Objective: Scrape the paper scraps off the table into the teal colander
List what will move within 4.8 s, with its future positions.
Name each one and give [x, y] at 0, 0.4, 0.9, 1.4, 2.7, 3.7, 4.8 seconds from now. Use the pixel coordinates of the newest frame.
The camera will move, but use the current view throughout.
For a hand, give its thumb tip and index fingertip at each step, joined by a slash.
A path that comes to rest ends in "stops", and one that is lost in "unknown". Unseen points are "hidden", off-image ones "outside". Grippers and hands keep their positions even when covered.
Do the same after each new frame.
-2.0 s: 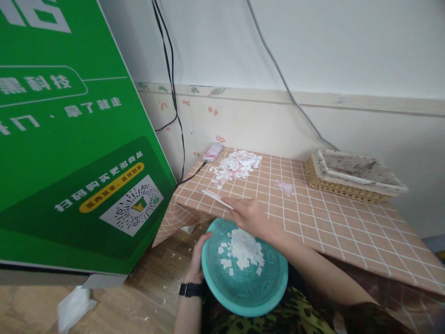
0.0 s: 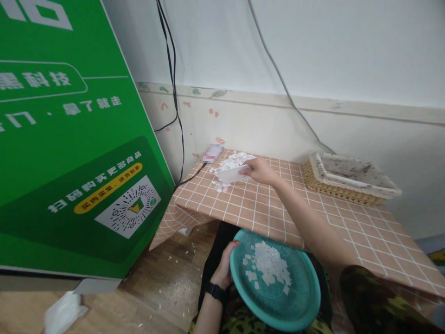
teal plastic colander: [275, 279] [275, 279] [274, 279] [273, 280] [240, 267] stops
white scraper card: [234, 174] [250, 178] [253, 182] [257, 190] [263, 195] [257, 204] [262, 206]
left hand: [238, 241]/[245, 249] [237, 241]/[247, 249] [238, 242]/[245, 248] [236, 242]/[242, 247] [211, 236]/[217, 237] [210, 236]/[213, 236] [210, 236]/[212, 236]
right hand: [241, 172]/[245, 175] [254, 175]/[258, 178] [261, 181]/[261, 183] [266, 188]/[264, 188] [274, 195]/[273, 197] [268, 206]/[269, 211] [273, 207]/[274, 212]

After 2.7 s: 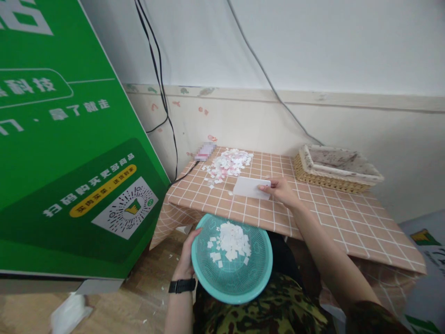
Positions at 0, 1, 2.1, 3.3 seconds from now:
white scraper card: [252, 188] [245, 197] [250, 198] [242, 198]
right hand: [261, 187]/[261, 189] [255, 198]/[257, 203] [259, 199]/[261, 204] [251, 199]/[247, 199]

